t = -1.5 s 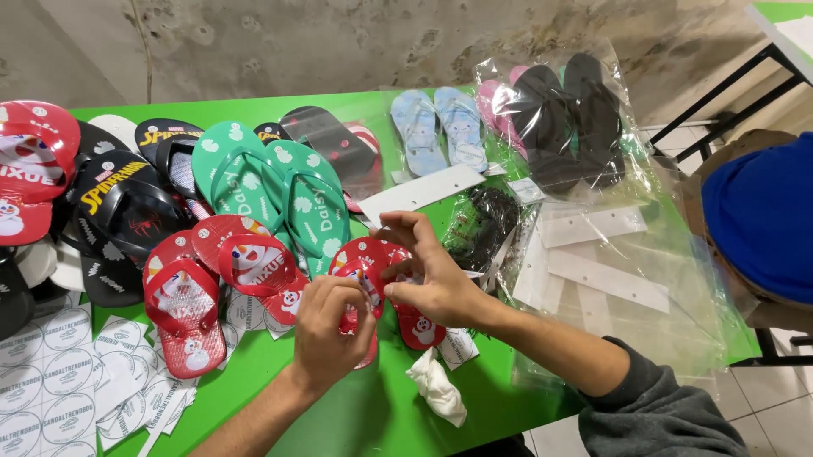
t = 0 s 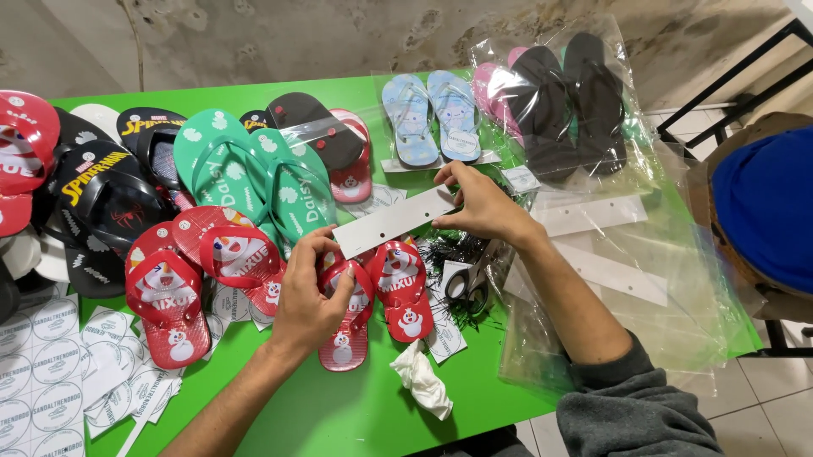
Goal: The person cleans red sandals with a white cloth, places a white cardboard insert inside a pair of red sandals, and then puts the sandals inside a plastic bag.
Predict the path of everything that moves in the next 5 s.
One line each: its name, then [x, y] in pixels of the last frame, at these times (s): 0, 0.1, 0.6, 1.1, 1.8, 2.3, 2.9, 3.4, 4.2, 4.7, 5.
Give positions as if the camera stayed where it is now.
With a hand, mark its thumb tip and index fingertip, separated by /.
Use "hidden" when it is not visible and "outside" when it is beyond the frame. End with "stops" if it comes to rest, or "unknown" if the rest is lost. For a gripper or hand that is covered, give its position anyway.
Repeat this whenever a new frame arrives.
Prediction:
clear plastic bag with white header: [371, 171] [369, 168] [357, 155] [370, 151] [364, 149] [360, 159] [361, 156] [358, 158] [353, 162] stops
left hand: [350, 272]/[335, 248] [350, 274]/[334, 253] [325, 244]/[323, 220] [318, 221]/[312, 217] [317, 226]/[306, 208] [326, 230]/[312, 222] [322, 230]/[301, 217] [327, 237]/[299, 219] [321, 230]/[302, 230] [332, 240]/[317, 243] [333, 239]/[319, 244]
right hand: [435, 225]/[438, 184] [433, 224]/[437, 182] [442, 179]/[439, 167] [446, 172]/[462, 168] [437, 175]/[454, 175] [426, 182]/[446, 182] [436, 176]/[452, 177] [434, 178]/[448, 178] [408, 219]/[413, 187] [407, 221]/[411, 189] [413, 222]/[411, 185]

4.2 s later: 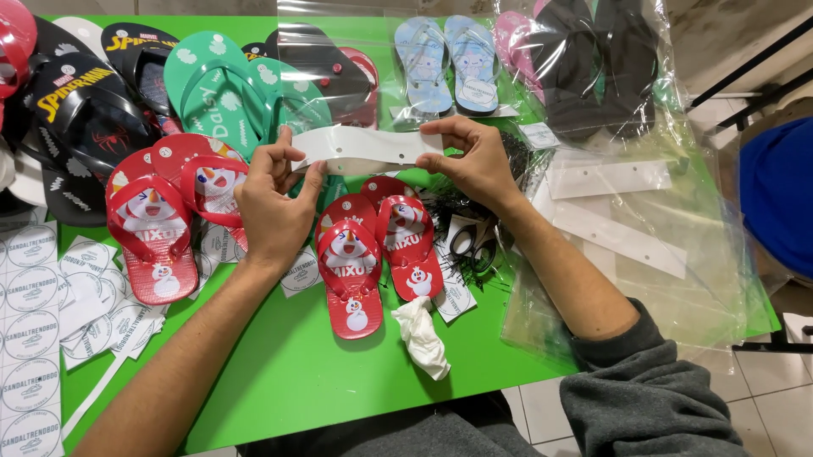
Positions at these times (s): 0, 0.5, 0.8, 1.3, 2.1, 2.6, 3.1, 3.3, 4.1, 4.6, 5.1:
small red Mixue sandal: [351, 264] [351, 264] [351, 264] [351, 264] [351, 264] [351, 264] [360, 257] [364, 254] [379, 224] [382, 216] [378, 216]
small red Mixue sandal: [406, 237] [406, 237] [406, 237] [406, 237] [406, 237] [406, 237] [397, 215] [398, 219] [414, 200] [423, 195] [418, 192]
left hand: [322, 162]/[301, 160] [333, 176]/[316, 177] [334, 174]/[318, 179] [321, 179]/[311, 177] [330, 183]/[352, 169] [329, 185]/[352, 165] [327, 185]/[350, 163] [326, 186]/[349, 163] [325, 191]/[355, 173] [333, 200]/[359, 173] [335, 204]/[358, 171]
right hand: [416, 161]/[424, 128] [414, 165]/[421, 131] [421, 167]/[422, 126] [414, 154]/[419, 129] [408, 170]/[421, 134] [365, 280]/[401, 264] [370, 244]/[385, 229] [372, 234]/[390, 225] [393, 190]/[412, 199] [394, 191]/[407, 196] [390, 190]/[405, 189]

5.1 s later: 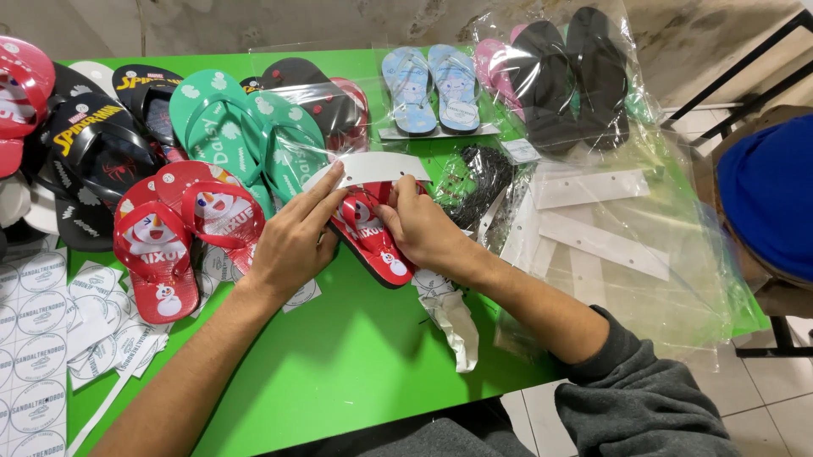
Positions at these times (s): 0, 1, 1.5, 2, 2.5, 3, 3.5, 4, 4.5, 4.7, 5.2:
clear plastic bag with white header: [343, 124] [345, 126] [343, 124] [347, 125] [355, 127] [349, 126] [352, 125] [353, 127] [329, 137] [327, 142] [322, 143]
small red Mixue sandal: [370, 231] [357, 242] [359, 240] [355, 236] [355, 231] [349, 227] [342, 221] [336, 212] [324, 220] [320, 228] [323, 228]
small red Mixue sandal: [406, 207] [409, 222] [408, 222] [404, 220] [404, 218] [404, 214] [401, 207] [392, 197] [378, 201] [371, 204] [372, 205]
left hand: [327, 220]/[347, 189] [313, 227]/[348, 187] [319, 226]/[351, 188] [317, 226]/[355, 192] [323, 231]/[364, 199] [319, 223]/[360, 196] [306, 220]/[356, 193] [295, 238]/[325, 168] [267, 179]/[260, 148] [278, 183]/[313, 170] [310, 191]/[318, 175]
right hand: [379, 205]/[394, 204] [367, 314]/[371, 212] [373, 308]/[374, 215] [374, 307]/[367, 213] [372, 300]/[376, 213] [362, 301]/[368, 209] [353, 294]/[363, 206] [354, 285]/[358, 197] [351, 297]/[346, 205] [352, 304]/[342, 213] [352, 304]/[341, 210]

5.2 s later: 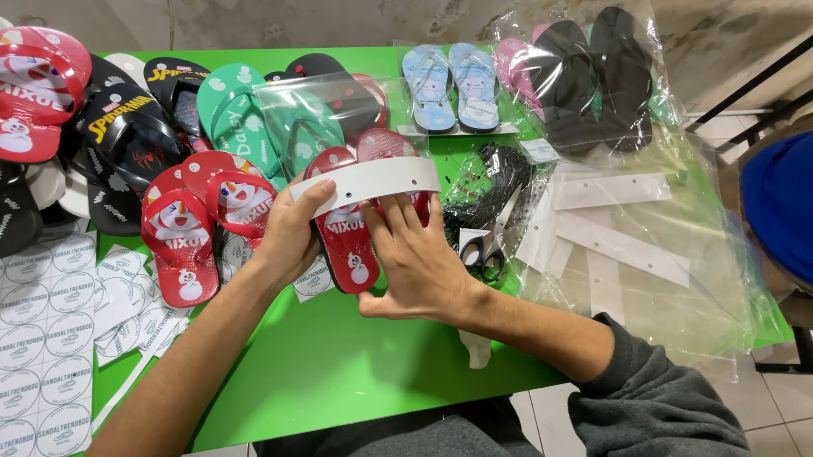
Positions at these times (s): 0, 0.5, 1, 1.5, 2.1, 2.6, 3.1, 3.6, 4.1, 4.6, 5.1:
clear plastic bag with white header: [346, 137] [348, 138] [354, 139] [362, 142] [351, 150] [368, 158] [381, 166] [387, 173] [394, 187] stops
small red Mixue sandal: [343, 221] [342, 222] [348, 211] [349, 184] [342, 191] [347, 188] [359, 186] [363, 186] stops
small red Mixue sandal: [394, 199] [398, 198] [404, 196] [405, 178] [394, 180] [403, 177] [414, 178] [418, 178] stops
left hand: [332, 184]/[340, 169] [331, 182]/[341, 166] [343, 194]/[349, 185] [356, 200]/[370, 201] [361, 207]/[368, 195] [347, 204]/[379, 190] [365, 210]/[390, 209] [354, 229]/[384, 236] [377, 244]/[401, 250] [374, 251]/[399, 242] [385, 264]/[401, 276]
right hand: [369, 297]/[362, 203] [370, 300]/[344, 212] [364, 289]/[352, 206] [373, 259]/[363, 195] [353, 265]/[357, 205] [355, 254]/[356, 188] [377, 252]/[366, 194] [383, 255]/[374, 174] [386, 252]/[385, 188] [386, 246]/[383, 183] [384, 238]/[383, 177]

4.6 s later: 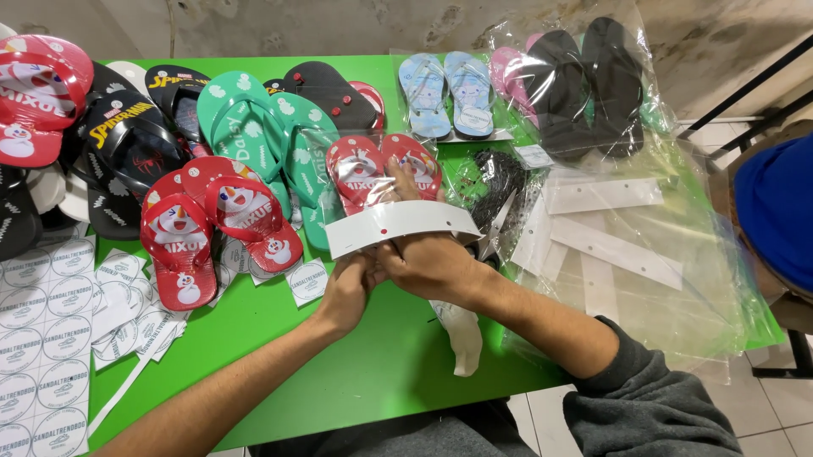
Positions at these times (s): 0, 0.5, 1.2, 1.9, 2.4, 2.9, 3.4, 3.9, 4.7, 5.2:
clear plastic bag with white header: [391, 188] [397, 190] [410, 206] [411, 209] [419, 207] [425, 199] [405, 186] [382, 167] [383, 176] [386, 175]
small red Mixue sandal: [362, 190] [366, 192] [375, 184] [375, 190] [385, 172] [389, 159] [377, 154] [352, 140] [357, 149] [358, 152]
small red Mixue sandal: [415, 185] [418, 187] [423, 172] [427, 177] [434, 165] [440, 148] [424, 145] [402, 144] stops
small white printed label: [307, 282] [307, 282] [307, 282] [307, 282] [307, 282] [307, 282] [307, 282] [307, 282] [325, 311] [349, 294]
left hand: [371, 255]/[396, 246] [382, 268]/[397, 279] [403, 295]/[434, 286] [412, 298]/[432, 286] [429, 299]/[441, 292] [416, 329]/[425, 262] [375, 257]/[361, 187] [321, 227]/[326, 159] [357, 233]/[337, 166] [377, 253]/[338, 172]
right hand: [383, 249]/[380, 188] [381, 242]/[380, 183] [370, 226]/[399, 171] [364, 224]/[394, 178] [367, 214]/[406, 161] [373, 205]/[412, 142] [375, 210]/[401, 141] [368, 266]/[391, 266] [346, 323]/[338, 312] [360, 311]/[363, 308]

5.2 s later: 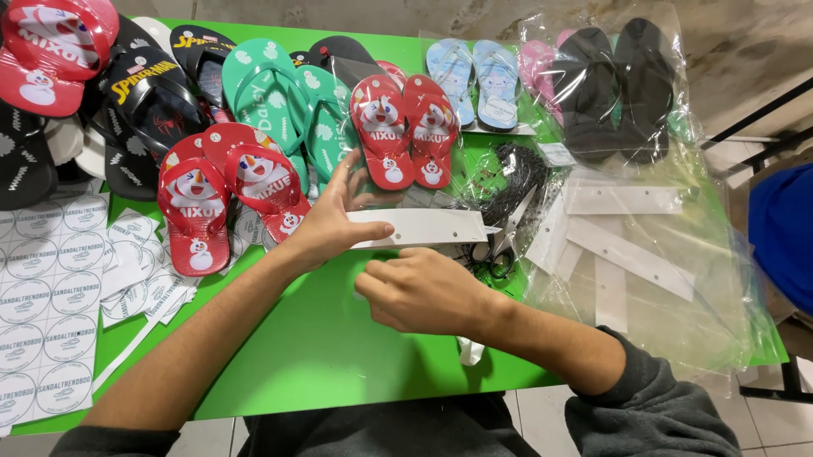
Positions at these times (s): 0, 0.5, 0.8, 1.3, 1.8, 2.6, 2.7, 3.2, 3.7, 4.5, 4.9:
small white printed label: [371, 273] [407, 253] [405, 244] [406, 233] [407, 229] [404, 224] [401, 222] [390, 188] [388, 185] [393, 189] [391, 177]
left hand: [393, 237]/[359, 151] [396, 264]/[359, 152] [388, 225]/[355, 150] [387, 225]/[352, 151] [386, 220]/[349, 146] [381, 213]/[379, 206] [380, 211]/[382, 208] [389, 218]/[393, 215] [391, 231]/[378, 213] [379, 232]/[368, 208] [384, 232]/[371, 211]
right hand: [374, 293]/[377, 291] [470, 280]/[446, 284] [477, 341]/[441, 285] [438, 297]/[421, 251] [433, 290]/[424, 259] [428, 290]/[421, 255] [426, 286]/[417, 246] [374, 273]/[410, 237] [367, 257]/[412, 247] [375, 281]/[413, 254] [370, 259]/[414, 260]

